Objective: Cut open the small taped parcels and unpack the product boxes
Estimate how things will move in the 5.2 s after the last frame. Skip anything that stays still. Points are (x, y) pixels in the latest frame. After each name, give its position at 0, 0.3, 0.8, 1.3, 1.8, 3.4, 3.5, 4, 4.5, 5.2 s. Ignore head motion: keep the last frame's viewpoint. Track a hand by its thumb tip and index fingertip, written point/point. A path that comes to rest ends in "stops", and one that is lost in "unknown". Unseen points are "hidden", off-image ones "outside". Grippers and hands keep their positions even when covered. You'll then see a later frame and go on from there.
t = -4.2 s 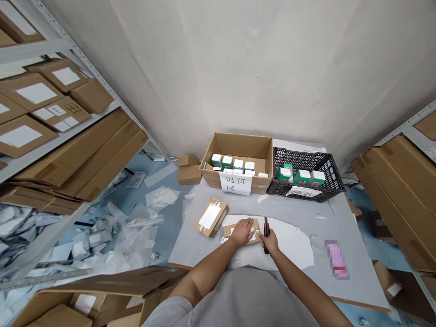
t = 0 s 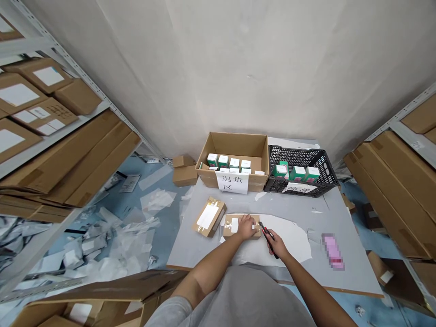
red and black utility knife: (269, 239) (267, 241) (266, 241) (265, 240) (265, 240) (263, 218) (263, 220) (269, 222) (270, 229) (269, 229)
left hand: (257, 230)/(255, 226) (256, 230)/(255, 227) (256, 231)/(255, 228) (256, 229)/(255, 226) (255, 230)/(255, 228) (232, 223)/(225, 217) (231, 221)/(226, 220) (232, 217)/(229, 214) (235, 233)/(231, 218) (228, 219)/(234, 225)
right hand: (266, 234)/(264, 233) (264, 235)/(262, 234) (264, 236)/(261, 236) (264, 234)/(261, 235) (262, 236)/(260, 237) (253, 223)/(259, 221) (253, 223)/(260, 222) (260, 220)/(264, 221) (263, 227)/(265, 226) (261, 224)/(264, 227)

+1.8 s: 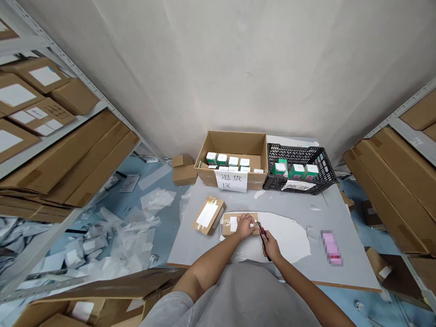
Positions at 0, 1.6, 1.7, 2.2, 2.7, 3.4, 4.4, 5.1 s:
red and black utility knife: (264, 238) (262, 216) (262, 218) (268, 220) (269, 226) (268, 227) hidden (242, 228)
left hand: (254, 227)/(254, 226) (231, 221)/(224, 215) (230, 220)/(225, 218) (231, 215)/(228, 213) (235, 231)/(230, 216) (227, 217)/(233, 224) (234, 224)/(229, 217) (234, 226)/(232, 219)
right hand: (261, 234)/(259, 234) (252, 221)/(258, 219) (252, 221)/(259, 220) (259, 218)/(263, 219) (262, 225)/(264, 223) (260, 222)/(263, 225) unknown

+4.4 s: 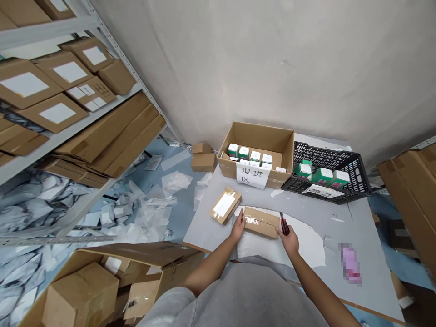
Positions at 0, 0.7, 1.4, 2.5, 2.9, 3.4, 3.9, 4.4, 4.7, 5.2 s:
red and black utility knife: hidden (255, 224) (259, 223) (266, 224) (283, 232) (298, 234) (289, 234) (281, 235) (282, 242) (279, 242)
left hand: (248, 218)/(243, 210) (248, 220)/(245, 213) (247, 219)/(244, 212) (245, 219)/(243, 212) (244, 219)/(243, 212) (248, 221)/(245, 208) (272, 220)/(271, 207) (274, 226)/(275, 216) stops

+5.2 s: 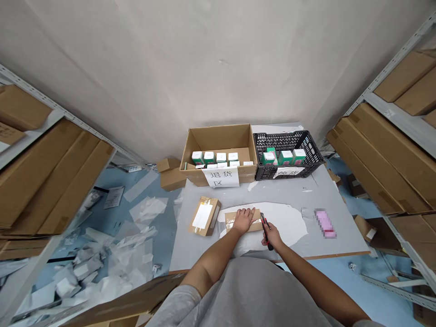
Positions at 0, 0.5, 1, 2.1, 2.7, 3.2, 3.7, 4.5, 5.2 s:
red and black utility knife: (266, 231) (267, 230) (266, 231) (265, 211) (272, 225) (272, 231) (271, 233) (259, 202) (265, 218)
left hand: (256, 218)/(256, 208) (255, 219)/(255, 208) (255, 218)/(255, 208) (259, 229)/(255, 217) (260, 227)/(255, 218) (258, 222)/(256, 218) (258, 221)/(257, 219) (238, 223)/(228, 224) (248, 216)/(239, 202)
right hand: (263, 222)/(262, 226) (263, 224)/(263, 227) (261, 223)/(262, 228) (254, 212)/(261, 212) (267, 216)/(268, 221) (266, 225)/(267, 229) (266, 226)/(267, 231) (254, 211)/(257, 200) (257, 216)/(262, 217)

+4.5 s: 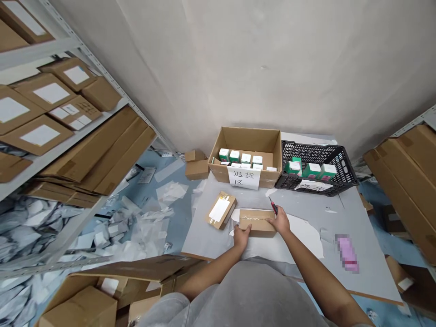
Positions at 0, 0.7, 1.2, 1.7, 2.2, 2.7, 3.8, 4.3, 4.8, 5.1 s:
small taped cardboard parcel: (257, 223) (259, 227) (256, 227) (255, 224) (254, 224) (253, 224) (257, 232) (258, 224) stops
red and black utility knife: (275, 210) (279, 227) (277, 227) (275, 228) (274, 226) (271, 229) hidden (279, 217) stops
left hand: (250, 225)/(240, 223) (262, 221)/(255, 204) (265, 221)/(263, 206) (264, 215)/(261, 204) (264, 216)/(263, 206) (264, 215)/(263, 206) (272, 240)/(268, 213) (259, 238)/(270, 214) (271, 238)/(270, 224) (272, 231)/(269, 224)
right hand: (268, 218)/(273, 207) (271, 223)/(275, 225) unknown

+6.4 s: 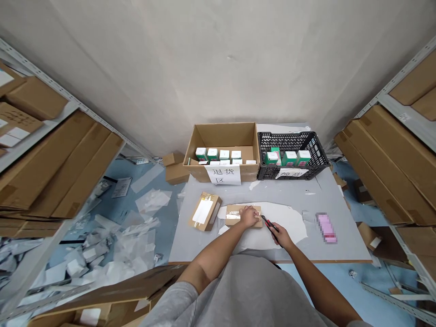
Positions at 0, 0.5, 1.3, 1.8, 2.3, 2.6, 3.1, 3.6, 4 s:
red and black utility knife: (272, 230) (271, 230) (268, 234) (266, 229) (268, 234) (269, 235) (268, 232) (269, 219) (272, 218)

